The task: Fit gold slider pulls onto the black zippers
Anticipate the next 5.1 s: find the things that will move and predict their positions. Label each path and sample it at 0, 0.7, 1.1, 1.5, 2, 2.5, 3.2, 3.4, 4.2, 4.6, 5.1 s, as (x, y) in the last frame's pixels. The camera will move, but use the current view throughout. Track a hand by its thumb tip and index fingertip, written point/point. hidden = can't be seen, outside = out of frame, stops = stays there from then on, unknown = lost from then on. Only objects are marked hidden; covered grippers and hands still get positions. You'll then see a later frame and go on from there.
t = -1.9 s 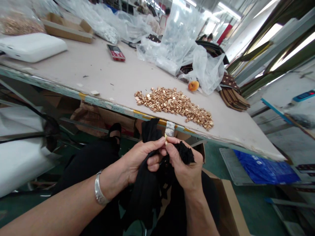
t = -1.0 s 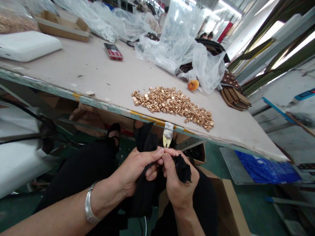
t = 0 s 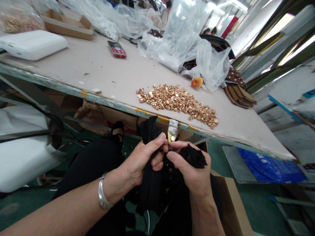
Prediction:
bundle of black zippers without sliders: (152, 178) (148, 186) (145, 180) (144, 181) (147, 183) (147, 174) (149, 170) (150, 170) (152, 169) stops
bundle of black zippers with gold sliders: (193, 157) (178, 163) (190, 163) (191, 160) (189, 158) (192, 148) (190, 145) stops
single black zipper: hidden hidden (156, 179) (161, 172) (162, 177) (163, 171) (164, 168) (164, 166) (165, 163) stops
left hand: (167, 134)/(168, 149) (167, 137)/(164, 157) (160, 130)/(161, 146) (172, 148)/(165, 154) (173, 147)/(160, 158) (172, 143)/(162, 146) (173, 142)/(166, 144) (174, 141)/(166, 144) (174, 138)/(167, 144) (177, 138)/(169, 145) (175, 137)/(166, 143)
right hand: (167, 150)/(169, 142) (156, 163)/(157, 155) (168, 159)/(170, 160) (170, 154)/(172, 153) (167, 151)/(170, 150) (177, 145)/(181, 149) (174, 143)/(177, 147) (174, 142)/(177, 148) (174, 141)/(177, 148) (175, 138)/(176, 146) (174, 137)/(176, 144)

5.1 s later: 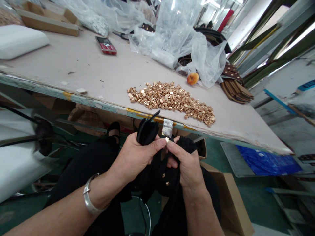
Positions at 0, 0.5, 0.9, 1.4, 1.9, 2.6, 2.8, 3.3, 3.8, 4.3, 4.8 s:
bundle of black zippers without sliders: (146, 177) (143, 179) (140, 178) (136, 185) (135, 182) (141, 190) (143, 188) (146, 182) (144, 181) (138, 194) (136, 195)
bundle of black zippers with gold sliders: (187, 146) (185, 134) (200, 108) (210, 128) (190, 117) (187, 164) (182, 173) (186, 150) (186, 151) (171, 173) (168, 172)
single black zipper: (159, 165) (160, 159) (163, 149) hidden hidden hidden hidden hidden hidden hidden hidden
gold slider pull: hidden hidden hidden hidden hidden (164, 151) (165, 149) (164, 141) (166, 140) stops
left hand: (169, 139)/(160, 145) (167, 136)/(159, 146) (169, 135)/(159, 144) (166, 142)/(156, 152) (164, 139)/(153, 153) (168, 150)/(161, 152) (168, 149)/(161, 154) (168, 146)/(160, 151) (151, 131)/(160, 148) (145, 128)/(164, 149) (141, 131)/(165, 151)
right hand: (169, 140)/(172, 146) (169, 128)/(170, 137) (180, 98)/(182, 108) (194, 119)/(193, 124) (184, 113)/(186, 117) (167, 156)/(165, 154) (169, 158)/(162, 151) (167, 143)/(163, 139) (169, 143)/(171, 138) (145, 173)/(150, 154) (150, 166)/(148, 169)

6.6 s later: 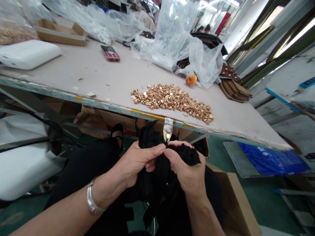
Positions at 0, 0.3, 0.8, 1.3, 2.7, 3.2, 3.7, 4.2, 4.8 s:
bundle of black zippers without sliders: (146, 178) (143, 176) (143, 171) (145, 167) (148, 166) (146, 165) (149, 166) (146, 167) (172, 172)
bundle of black zippers with gold sliders: (187, 156) (187, 150) (186, 143) (186, 140) (188, 140) (186, 141) (189, 136) (200, 102) (231, 166)
single black zipper: (161, 170) (159, 174) (158, 167) (160, 166) (160, 162) (159, 163) (163, 156) (167, 142) (187, 162)
left hand: (168, 145)/(156, 156) (167, 138)/(160, 150) (168, 139)/(159, 147) (169, 142)/(161, 146) (170, 139)/(164, 145) (171, 138)/(163, 143) (171, 134)/(161, 143) (172, 129)/(160, 141) (191, 202)/(186, 167)
right hand: (165, 149)/(168, 148) (173, 144)/(167, 150) (170, 144)/(174, 149) (171, 143)/(174, 148) (171, 142)/(172, 146) (170, 138)/(171, 144) (171, 133)/(172, 140) (183, 98)/(187, 111) (191, 138)/(197, 148)

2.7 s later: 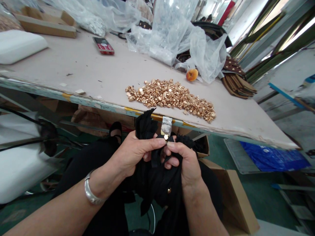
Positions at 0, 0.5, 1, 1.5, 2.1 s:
bundle of black zippers without sliders: (143, 172) (141, 171) (144, 172) (141, 173) (169, 179)
bundle of black zippers with gold sliders: (187, 144) (185, 144) (189, 139) (202, 100) (243, 187)
single black zipper: (157, 167) (155, 168) (160, 160) (164, 144) (187, 171)
left hand: (168, 141)/(161, 147) (169, 141)/(160, 146) (169, 136)/(158, 146) (169, 130)/(157, 143) (190, 215)/(185, 173)
right hand: (169, 144)/(170, 149) (168, 141)/(169, 146) (169, 135)/(171, 141) (183, 95)/(187, 110) (191, 143)/(198, 154)

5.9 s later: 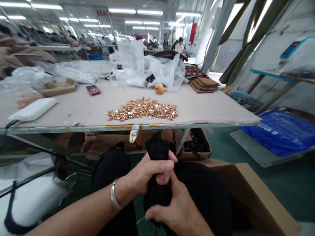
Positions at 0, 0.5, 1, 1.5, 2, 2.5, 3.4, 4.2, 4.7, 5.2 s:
bundle of black zippers without sliders: (158, 180) (125, 185) (98, 185) (97, 178) (100, 172) (105, 170) (107, 168) (108, 171) (111, 170) (108, 171)
left hand: (174, 164)/(175, 162) (125, 181)/(145, 162) (110, 179)/(122, 172) (109, 193)/(118, 178) unknown
right hand: (146, 212)/(158, 167) (119, 194)/(123, 192) (124, 156)/(115, 151) (110, 162)/(102, 154) (112, 168)/(109, 166) (115, 162)/(112, 166) (121, 168)/(114, 168) (117, 175)/(111, 176) (116, 176)/(112, 176) (122, 160)/(117, 160)

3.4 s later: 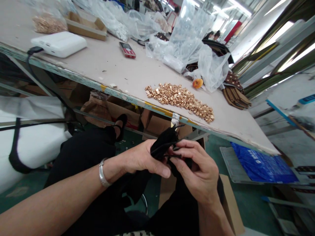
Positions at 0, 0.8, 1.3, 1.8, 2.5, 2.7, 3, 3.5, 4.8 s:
bundle of black zippers without sliders: (158, 151) (159, 153) (161, 154) (161, 155) (145, 139) (160, 125) (165, 134) (149, 146) (153, 137)
left hand: (172, 180)/(171, 159) (168, 182)/(172, 166) (170, 184)/(177, 166) (170, 185)/(170, 169) (166, 126)/(158, 134) (169, 133)/(161, 132) (159, 141)/(159, 138) (166, 133)/(162, 136) (169, 122)/(164, 124)
right hand: (175, 157)/(174, 155) (169, 161)/(167, 162) (167, 161)/(166, 161) (181, 150)/(181, 150) (192, 120)/(189, 118) (163, 134)/(168, 123) (154, 140)/(160, 138) (193, 112)/(190, 107) (176, 112)/(186, 99)

